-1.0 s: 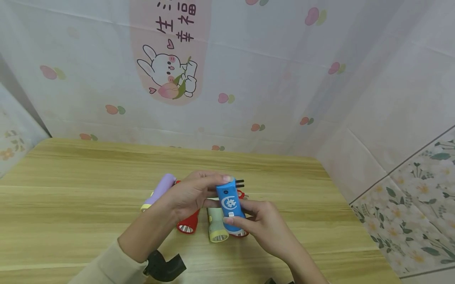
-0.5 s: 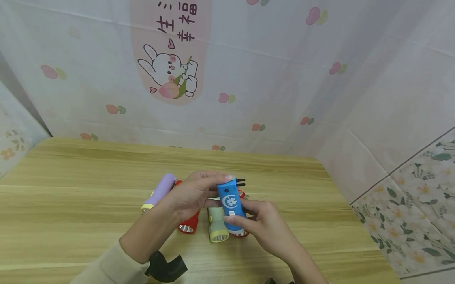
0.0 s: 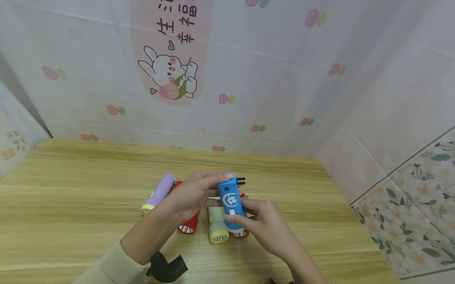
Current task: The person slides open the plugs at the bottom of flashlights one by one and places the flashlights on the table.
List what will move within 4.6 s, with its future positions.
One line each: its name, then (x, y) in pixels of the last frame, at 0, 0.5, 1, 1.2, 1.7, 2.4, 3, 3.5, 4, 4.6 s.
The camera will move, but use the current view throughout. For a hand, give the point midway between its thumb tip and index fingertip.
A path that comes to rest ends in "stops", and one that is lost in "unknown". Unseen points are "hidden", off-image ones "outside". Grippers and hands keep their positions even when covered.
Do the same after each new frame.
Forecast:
blue flashlight: (232, 204) (235, 202) (235, 202) (236, 202) (238, 201) (253, 210) (263, 211) (263, 216) (258, 220) (257, 221)
left hand: (236, 179) (238, 177) (240, 181) (241, 180) (241, 178) (255, 188) (267, 195) (265, 201) (260, 201) (258, 200)
right hand: (227, 213) (228, 210) (229, 209) (231, 210) (235, 208) (253, 218) (263, 218) (264, 223) (259, 226) (258, 226)

